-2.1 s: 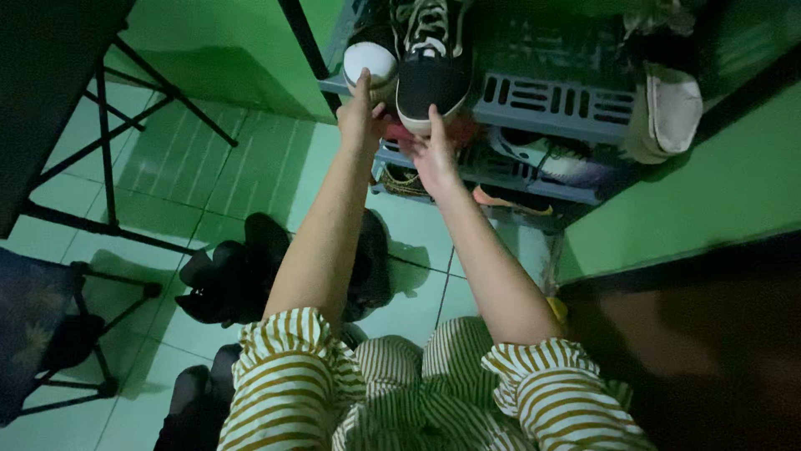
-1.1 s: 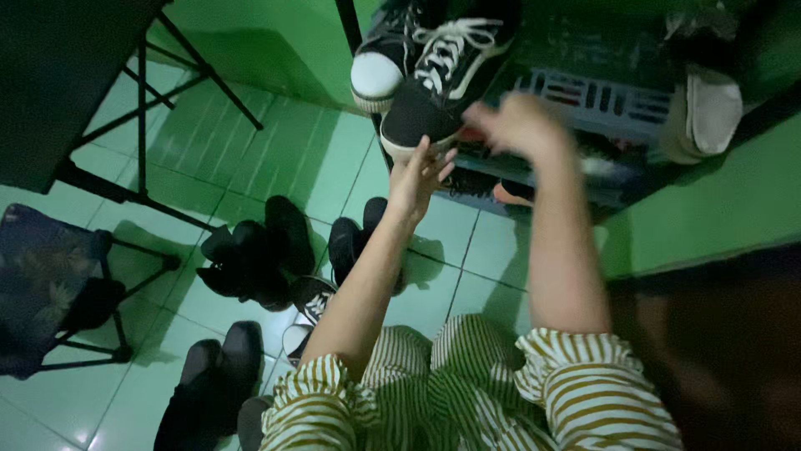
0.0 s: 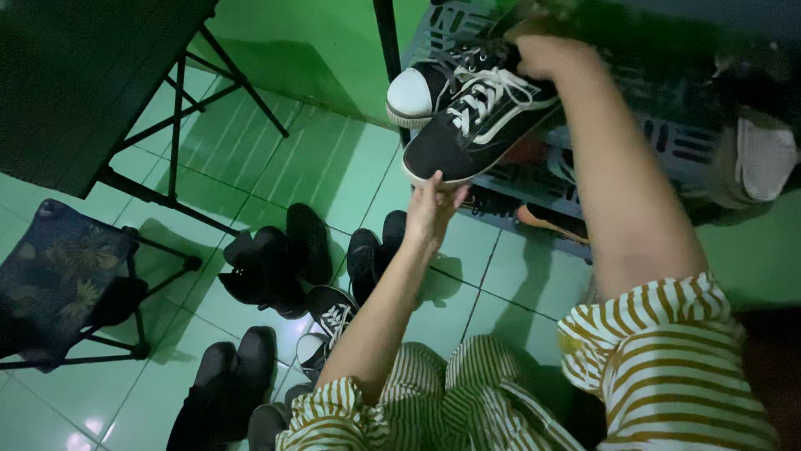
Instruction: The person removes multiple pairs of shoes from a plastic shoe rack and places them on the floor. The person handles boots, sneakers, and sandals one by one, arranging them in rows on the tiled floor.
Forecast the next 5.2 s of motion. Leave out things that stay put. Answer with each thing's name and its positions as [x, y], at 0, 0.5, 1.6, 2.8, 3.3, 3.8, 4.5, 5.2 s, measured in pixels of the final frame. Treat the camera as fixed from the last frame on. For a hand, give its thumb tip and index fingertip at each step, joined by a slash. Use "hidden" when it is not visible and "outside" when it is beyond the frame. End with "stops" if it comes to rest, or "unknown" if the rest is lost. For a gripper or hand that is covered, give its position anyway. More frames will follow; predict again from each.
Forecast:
black sneaker with white side stripe: [482, 125] [433, 218] [400, 380] outside outside outside outside outside
black sneaker with white toe cap: [444, 78] [431, 159] [418, 327] outside outside outside outside outside
left hand: [437, 176]/[443, 171] [343, 245]/[348, 234] [325, 401]/[321, 398] outside outside outside outside outside
right hand: [524, 67]/[507, 50] [481, 176]/[478, 161] [454, 349]/[455, 327] outside outside/[299, 449] [320, 428]/[310, 407] [354, 407]/[348, 392] [340, 429]/[334, 416]

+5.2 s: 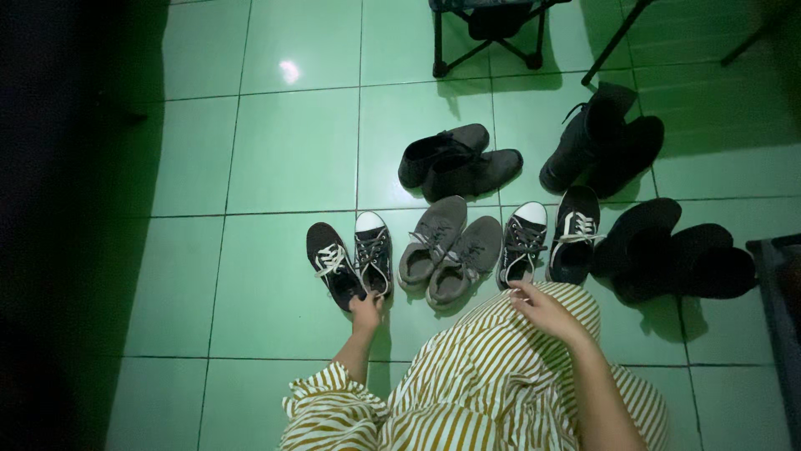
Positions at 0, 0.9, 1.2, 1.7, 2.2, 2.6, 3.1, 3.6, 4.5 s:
black sneaker with white side stripe: [334, 266] [337, 213] stops
black sneaker with white toe cap: [373, 254] [371, 206] stops
pink sports shoe: hidden hidden hidden hidden outside outside outside outside [507, 230]
white and purple sports shoe with black laces: hidden hidden hidden outside outside outside outside outside [578, 223]
left hand: [385, 292]/[377, 282] [389, 261]/[367, 237] [422, 251]/[403, 214] [539, 240]/[543, 195] [691, 315]/[737, 268] [710, 320]/[757, 279] [657, 296]/[684, 261] [680, 303]/[696, 269] [419, 236]/[434, 233]
right hand: [511, 300]/[509, 285] [513, 298]/[516, 286] [538, 288]/[561, 267] [661, 341]/[713, 337] [791, 413]/outside outside outside outside [502, 271]/[506, 253]

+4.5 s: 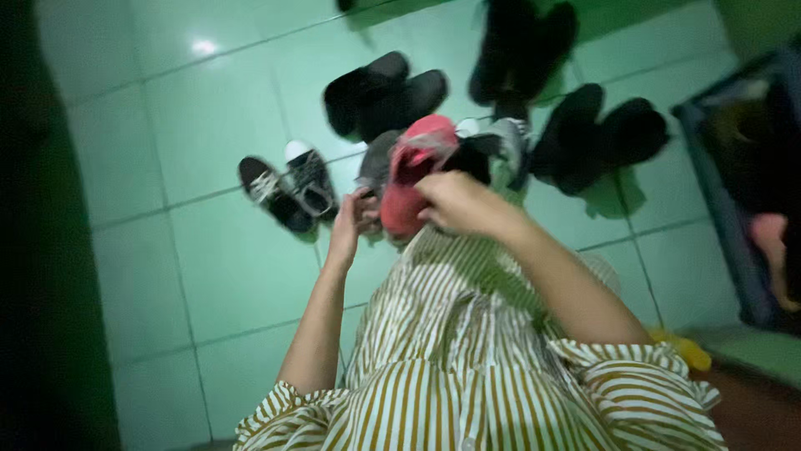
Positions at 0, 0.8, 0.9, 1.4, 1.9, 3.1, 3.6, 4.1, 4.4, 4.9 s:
pink sports shoe: [417, 173] [304, 253] [299, 241] [289, 209] [296, 202] stops
white and purple sports shoe with black laces: [491, 150] [338, 234] [333, 221] [319, 191] [316, 195] hidden hidden hidden [325, 185] [325, 185]
pink sports shoe: hidden hidden hidden hidden hidden outside outside outside [686, 165] [544, 169]
white and purple sports shoe with black laces: hidden hidden hidden hidden hidden hidden hidden outside [740, 107] [528, 113]
left hand: [347, 196]/[368, 189] [315, 273]/[297, 254] [310, 255]/[291, 238] [304, 229]/[303, 226] [344, 228]/[310, 217] [578, 165]/[601, 103] [571, 165]/[594, 107] [583, 154]/[610, 99] [617, 151]/[653, 96] [483, 178]/[473, 140]
right hand: [423, 217]/[424, 197] [343, 285]/[336, 284] [337, 271]/[335, 269] [353, 241]/[338, 230] [450, 181]/[453, 155] outside outside outside [663, 123]/[663, 117] [477, 156]/[483, 157]

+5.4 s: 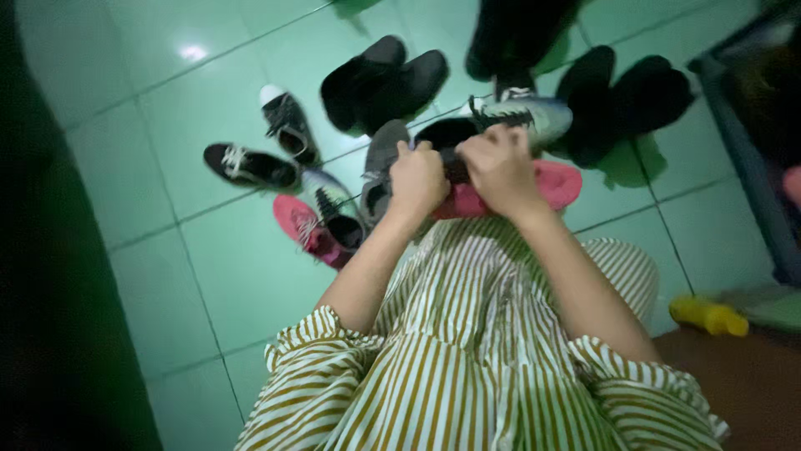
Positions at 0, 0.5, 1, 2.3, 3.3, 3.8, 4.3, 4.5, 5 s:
pink sports shoe: [513, 190] [271, 221] [301, 262] hidden hidden hidden hidden hidden hidden
white and purple sports shoe with black laces: [501, 127] [232, 217] [279, 285] hidden hidden hidden hidden hidden hidden
black sports shoe with yellow pattern: [800, 87] [800, 87] [800, 87] [800, 87] [800, 87] outside outside outside outside
left hand: [438, 180]/[430, 170] [252, 262]/[246, 274] [329, 275]/[327, 284] [532, 168]/[533, 115] [672, 147]/[705, 87] [678, 135]/[700, 103] [673, 138]/[692, 113] [674, 136]/[692, 111] [662, 139]/[679, 114]
right hand: [467, 162]/[461, 152] [482, 136]/[481, 121] [467, 144]/[467, 122] [700, 252]/[768, 253] [748, 117]/[794, 107] outside outside outside [799, 81]/outside

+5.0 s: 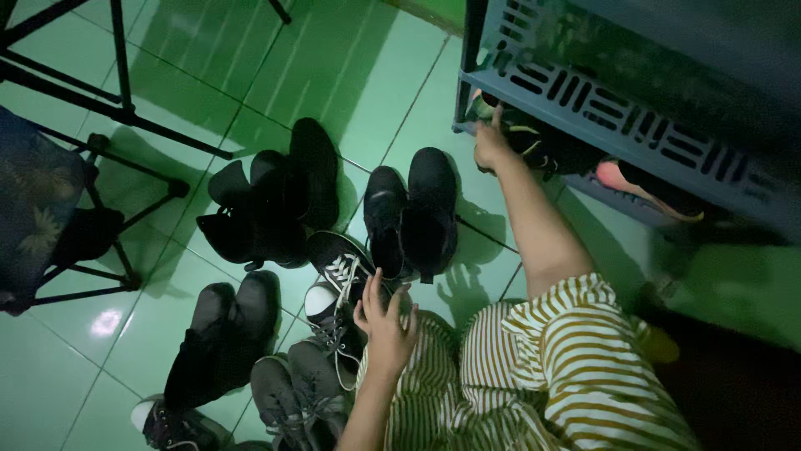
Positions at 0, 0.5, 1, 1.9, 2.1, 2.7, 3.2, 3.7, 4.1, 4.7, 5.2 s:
black sports shoe with yellow pattern: [532, 147] [537, 180] [546, 229] [541, 246] [556, 276] [511, 323] [346, 405] [272, 369] [291, 350] outside outside
black sports shoe with orange heel: [507, 113] [504, 148] [490, 224] [492, 237] [509, 243] [454, 351] [309, 380] [259, 392] [290, 372] outside outside
left hand: [414, 309]/[406, 286] [413, 310]/[404, 291] [407, 321]/[397, 302] [384, 354]/[374, 337] [385, 366]/[370, 345] [485, 403]/[460, 349] outside/[316, 422] [304, 419]/[282, 415] [338, 392]/[338, 377] outside outside
right hand: [488, 150]/[478, 125] [486, 182]/[483, 165] [518, 290]/[513, 266] [516, 254]/[534, 246] [546, 255]/[562, 247] [488, 330]/[519, 312] [356, 433]/[323, 403] [319, 397]/[288, 390] [328, 382]/[321, 370] [344, 355]/[334, 335] [350, 352]/[339, 332]

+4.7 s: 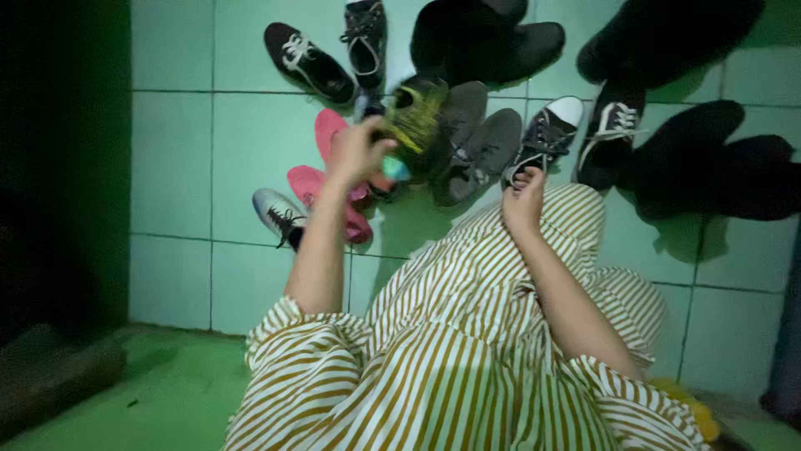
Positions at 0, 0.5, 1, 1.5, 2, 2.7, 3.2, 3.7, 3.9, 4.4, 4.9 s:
black sports shoe with yellow pattern: [416, 123] [273, 104] [280, 112] [291, 123] stops
black sports shoe with orange heel: [398, 160] [244, 131] [261, 153] [301, 160] stops
black sports shoe with orange heel: outside outside outside outside outside outside outside outside outside outside [736, 386]
black sports shoe with yellow pattern: hidden hidden hidden hidden hidden hidden hidden hidden outside [711, 326] [667, 303]
left hand: [395, 144]/[385, 122] [272, 137]/[266, 125] [306, 141]/[273, 127] [426, 185]/[400, 142] [564, 210]/[605, 160] [734, 354]/outside [721, 328]/[792, 297] [722, 323]/[789, 292] [720, 323]/[790, 294] [638, 305]/[687, 268] [608, 302]/[667, 269]
right hand: [510, 188]/[527, 170] [516, 192]/[533, 174] [522, 196]/[539, 179] [549, 209]/[564, 194] [635, 274]/[690, 269] [767, 367]/outside outside outside outside [688, 347]/[679, 342] [604, 334]/[630, 312]

